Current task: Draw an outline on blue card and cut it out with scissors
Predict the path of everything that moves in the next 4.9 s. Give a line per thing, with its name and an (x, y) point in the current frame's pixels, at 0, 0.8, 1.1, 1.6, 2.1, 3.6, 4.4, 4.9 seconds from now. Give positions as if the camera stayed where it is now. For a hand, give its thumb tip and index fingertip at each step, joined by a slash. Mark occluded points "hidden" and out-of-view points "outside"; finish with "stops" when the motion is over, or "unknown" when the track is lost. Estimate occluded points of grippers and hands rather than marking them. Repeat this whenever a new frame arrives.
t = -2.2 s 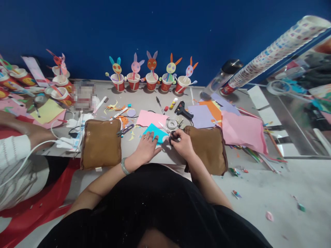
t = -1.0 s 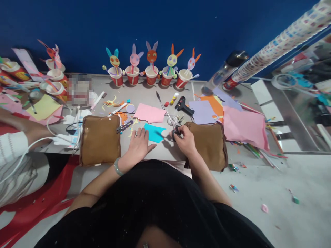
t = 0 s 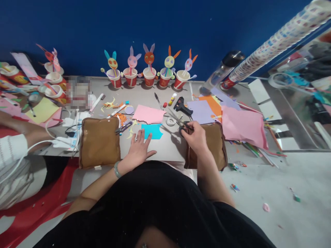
blue card: (152, 131) (152, 133) (152, 133) (152, 133) (152, 133) (152, 133) (153, 129) (164, 129)
black-handled scissors: (181, 124) (217, 131) (215, 130) (215, 130) (213, 127) (215, 131) stops
small pink paper sheet: (148, 114) (148, 114) (148, 114) (148, 114) (150, 113) (108, 92) stops
left hand: (154, 150)/(150, 134) (140, 143)/(139, 130) (145, 151)/(146, 137) (149, 149)/(148, 135) (146, 130)/(146, 121) (160, 153)/(158, 138) (165, 145)/(162, 131) (167, 131)/(166, 117)
right hand: (181, 129)/(185, 126) (216, 135)/(221, 132) (218, 137)/(222, 131) (217, 135)/(219, 132) (210, 129)/(212, 126) (167, 122)/(167, 115) (170, 121)/(171, 115) (166, 124)/(169, 119)

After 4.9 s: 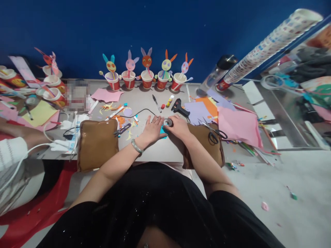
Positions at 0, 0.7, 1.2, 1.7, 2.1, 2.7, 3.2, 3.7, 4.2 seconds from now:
blue card: (162, 130) (166, 129) (162, 130) (159, 129) (155, 128) stops
white tape roll: (168, 122) (177, 114) (187, 120) (175, 125) (173, 133) (168, 135) (168, 134) (168, 136) (170, 141)
left hand: (166, 133)/(164, 118) (167, 131)/(163, 119) (153, 132)/(153, 127) (151, 129)/(152, 126) (166, 133)/(166, 129) (165, 133)/(161, 132) (157, 135)/(161, 128) (161, 135)/(162, 135) (165, 139)/(162, 139)
right hand: (165, 126)/(167, 120) (176, 116)/(177, 113) (194, 110)/(183, 115) (169, 125)/(172, 128) (172, 121)/(168, 124) (162, 139)/(163, 127) (160, 138)/(160, 123) (159, 141)/(160, 123) (162, 145)/(163, 125)

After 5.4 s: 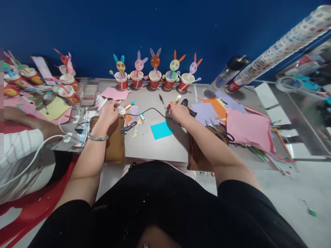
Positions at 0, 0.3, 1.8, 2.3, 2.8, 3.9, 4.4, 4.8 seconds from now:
blue card: (161, 130) (161, 130) (157, 128) (154, 131) (155, 133) (156, 130) (156, 128) (158, 124)
small red cap: (169, 106) hidden (167, 124) (158, 128) stops
left hand: (117, 110)/(120, 106) (121, 111)/(123, 106) (165, 154)/(163, 140) (166, 155)/(164, 141) (166, 155)/(164, 142) (159, 145)/(159, 143) (159, 151)/(159, 138) (160, 151)/(159, 140)

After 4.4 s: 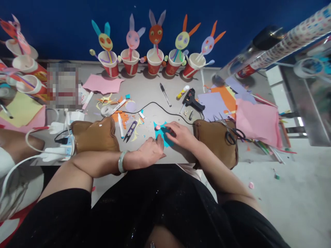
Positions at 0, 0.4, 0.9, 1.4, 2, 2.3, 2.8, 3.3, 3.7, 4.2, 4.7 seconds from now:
blue card: (162, 134) (164, 130) (165, 130) (164, 128) (163, 127) stops
left hand: (164, 154)/(162, 138) (164, 154)/(162, 141) (161, 145)/(163, 135) (160, 145)/(163, 138) (158, 146)/(159, 144) (159, 143)/(158, 143) (159, 139)/(159, 141) stops
right hand: (166, 133)/(162, 127) (165, 143)/(161, 138) (167, 144)/(162, 138) (167, 144)/(162, 137) (163, 131)/(164, 132) (158, 130)/(159, 129) (159, 129)/(159, 128) (159, 130)/(159, 128) (159, 130)/(162, 128) (158, 130)/(160, 129) (159, 130)/(159, 129)

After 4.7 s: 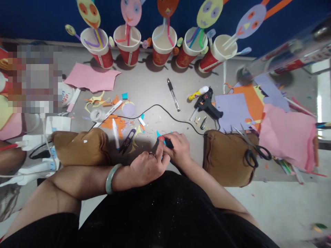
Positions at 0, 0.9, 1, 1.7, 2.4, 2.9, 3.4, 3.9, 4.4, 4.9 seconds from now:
blue card: (164, 140) (166, 154) stops
black and clear pen: (173, 94) (172, 95) (172, 92) (165, 121) (159, 122) (159, 121) (174, 125) (181, 145) (171, 157) (166, 159)
left hand: (160, 156)/(160, 155) (157, 157)/(161, 151) (157, 157)/(160, 152) (162, 160)/(163, 152) (157, 158)/(162, 154) (158, 159)/(163, 153) (162, 160)/(164, 151) (156, 155)/(163, 149) (155, 150)/(158, 142) (153, 148)/(158, 140)
right hand: (161, 141)/(162, 139) (174, 117)/(171, 111) (173, 106)/(173, 99) (161, 125)/(159, 118) (151, 130)/(159, 135) (152, 128)/(156, 131) (164, 130)/(166, 132) (172, 144)/(170, 143) (166, 155)/(164, 154) (160, 156)/(157, 154)

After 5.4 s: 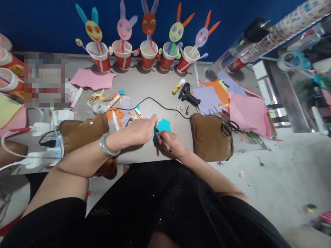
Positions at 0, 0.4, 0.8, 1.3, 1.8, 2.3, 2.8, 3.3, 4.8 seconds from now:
small red cap: (156, 123) (156, 123) (156, 123) (167, 111) (174, 112) (170, 118) (166, 120) (161, 122) (160, 123)
black and clear pen: (163, 140) (167, 136) (166, 138) (172, 129) (180, 109) (177, 116) (174, 118) (170, 118) (169, 118)
left hand: (151, 128)/(153, 124) (151, 127)/(153, 124) (151, 128)/(154, 124) (149, 117)/(155, 114) (156, 138)/(159, 138) (152, 138)/(157, 136) (153, 137)/(158, 135) (152, 137)/(158, 137) (151, 136)/(160, 134)
right hand: (159, 138)/(157, 139) (162, 133)/(160, 132) (160, 136)/(159, 136) (168, 123)/(166, 119) (172, 112)/(177, 107) (166, 120)/(166, 115) (163, 123)/(164, 120) (160, 124)/(161, 123) (159, 125)/(158, 124)

